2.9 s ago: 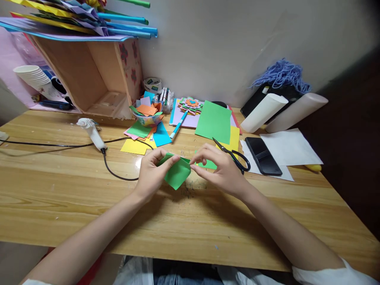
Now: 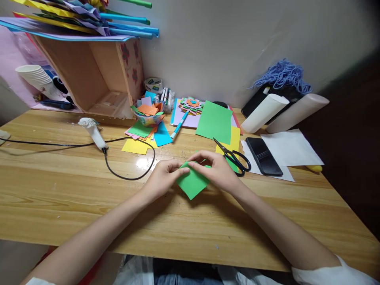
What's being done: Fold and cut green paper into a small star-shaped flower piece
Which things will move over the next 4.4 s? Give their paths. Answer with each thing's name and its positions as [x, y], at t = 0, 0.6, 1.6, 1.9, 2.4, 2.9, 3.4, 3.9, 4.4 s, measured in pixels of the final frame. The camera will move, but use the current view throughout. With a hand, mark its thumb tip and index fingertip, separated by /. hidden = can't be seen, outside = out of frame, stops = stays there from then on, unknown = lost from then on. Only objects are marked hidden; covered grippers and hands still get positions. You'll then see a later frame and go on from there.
folded green paper square: [192, 181] [190, 176] [182, 157] [181, 160] [180, 159] [181, 163] [182, 167] [185, 169] [181, 169]
left hand: [198, 172]/[200, 176] [194, 165]/[193, 169] [192, 160]/[187, 154] [196, 170]/[189, 154] [193, 162]/[193, 156] [193, 162]/[192, 162] [190, 161]/[189, 167] stops
right hand: [199, 165]/[196, 164] [199, 163]/[198, 158] [198, 162]/[203, 169] [193, 173]/[196, 175] [197, 162]/[203, 155] [198, 161]/[202, 171] [194, 167]/[199, 159] [184, 182]/[186, 184] [189, 174]/[190, 178]

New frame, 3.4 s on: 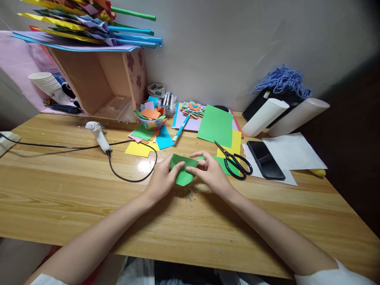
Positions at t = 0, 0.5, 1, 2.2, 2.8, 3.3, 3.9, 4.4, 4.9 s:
folded green paper square: [184, 169] [186, 171] [183, 171] [187, 159] [185, 159] [188, 167] [190, 174] [186, 178] [187, 180]
left hand: [192, 164]/[191, 170] [189, 163]/[188, 172] [190, 163]/[190, 170] [197, 168]/[192, 172] [197, 172]/[191, 169] [193, 169]/[190, 159] [197, 171]/[197, 172] [194, 167]/[191, 178] [196, 168]/[192, 178]
right hand: [196, 170]/[201, 162] [186, 184]/[187, 186] [191, 176]/[191, 181] [199, 169]/[197, 174] [197, 168]/[196, 173] [199, 163]/[198, 169] [201, 164]/[201, 161] [198, 170]/[192, 164] [200, 172]/[194, 169]

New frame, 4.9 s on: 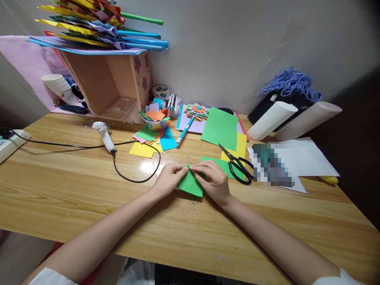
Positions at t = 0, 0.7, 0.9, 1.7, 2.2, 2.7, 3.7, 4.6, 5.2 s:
folded green paper square: [191, 182] [188, 185] [189, 183] [190, 179] [188, 179] [185, 175] [189, 162] [189, 160] [188, 156]
left hand: [199, 171]/[195, 180] [199, 168]/[192, 179] [199, 168]/[194, 179] [198, 170]/[194, 182] [197, 167]/[190, 177] [194, 164]/[190, 173] [197, 168]/[199, 175] [201, 174]/[201, 178] [201, 170]/[201, 173]
right hand: [204, 175]/[198, 171] [203, 179]/[195, 175] [205, 178]/[197, 174] [200, 172]/[202, 174] [199, 172]/[202, 175] [201, 172]/[201, 171] [201, 179]/[195, 178] [201, 175]/[201, 175] [202, 168]/[209, 159]

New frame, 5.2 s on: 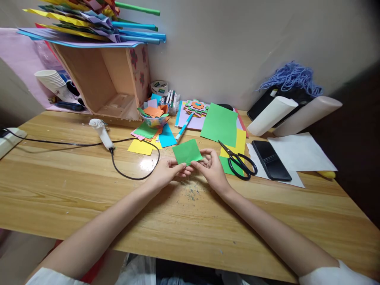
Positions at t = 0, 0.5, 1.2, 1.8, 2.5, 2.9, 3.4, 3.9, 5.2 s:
folded green paper square: [188, 153] [185, 156] [184, 157] [184, 157] [194, 171] [191, 167] [192, 176] [190, 180] [189, 180]
left hand: [200, 167]/[201, 169] [202, 171]/[201, 172] [200, 171]/[198, 174] [198, 171]/[194, 175] [197, 174]/[190, 179] [195, 164]/[192, 168] [199, 169]/[199, 173] [199, 168]/[194, 177] [196, 171]/[196, 177]
right hand: [202, 164]/[209, 155] [200, 165]/[205, 161] [201, 166]/[204, 161] [198, 169]/[202, 162] [209, 163]/[209, 149] [206, 166]/[205, 160] [204, 169]/[199, 166] [203, 174]/[197, 173] [198, 171]/[203, 173]

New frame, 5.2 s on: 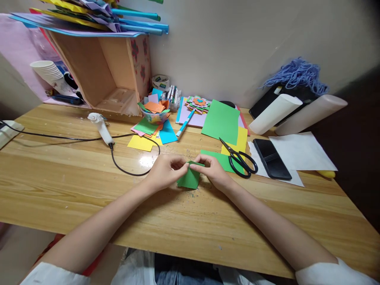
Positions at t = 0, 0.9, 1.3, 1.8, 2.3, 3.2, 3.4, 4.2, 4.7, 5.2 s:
folded green paper square: [189, 177] [186, 177] [182, 170] [189, 152] [191, 156] [191, 152] [191, 149] [187, 149] [187, 151] [189, 152]
left hand: [197, 167]/[197, 174] [197, 166]/[194, 171] [191, 159]/[189, 165] [186, 145]/[190, 162] [198, 164]/[195, 172] [201, 168]/[200, 172] [201, 164]/[200, 168] [202, 165]/[199, 168] stops
right hand: [199, 168]/[204, 169] [198, 171]/[200, 166] [199, 168]/[199, 164] [213, 162]/[208, 159] [199, 172]/[196, 171] [201, 167]/[202, 169] [203, 162]/[207, 158] [202, 161]/[205, 154] [205, 159]/[203, 167] [199, 166]/[199, 168]

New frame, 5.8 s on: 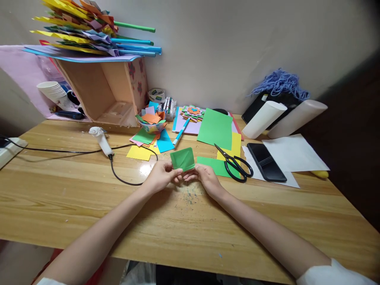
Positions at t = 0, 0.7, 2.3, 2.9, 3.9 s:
left hand: [194, 173]/[192, 177] [183, 175]/[185, 179] [178, 160]/[181, 156] [177, 160]/[184, 154] [182, 161]/[187, 156]
right hand: [202, 166]/[193, 174] [205, 164]/[203, 165] [213, 157]/[211, 158] [213, 157]/[213, 161] [206, 162]/[203, 157]

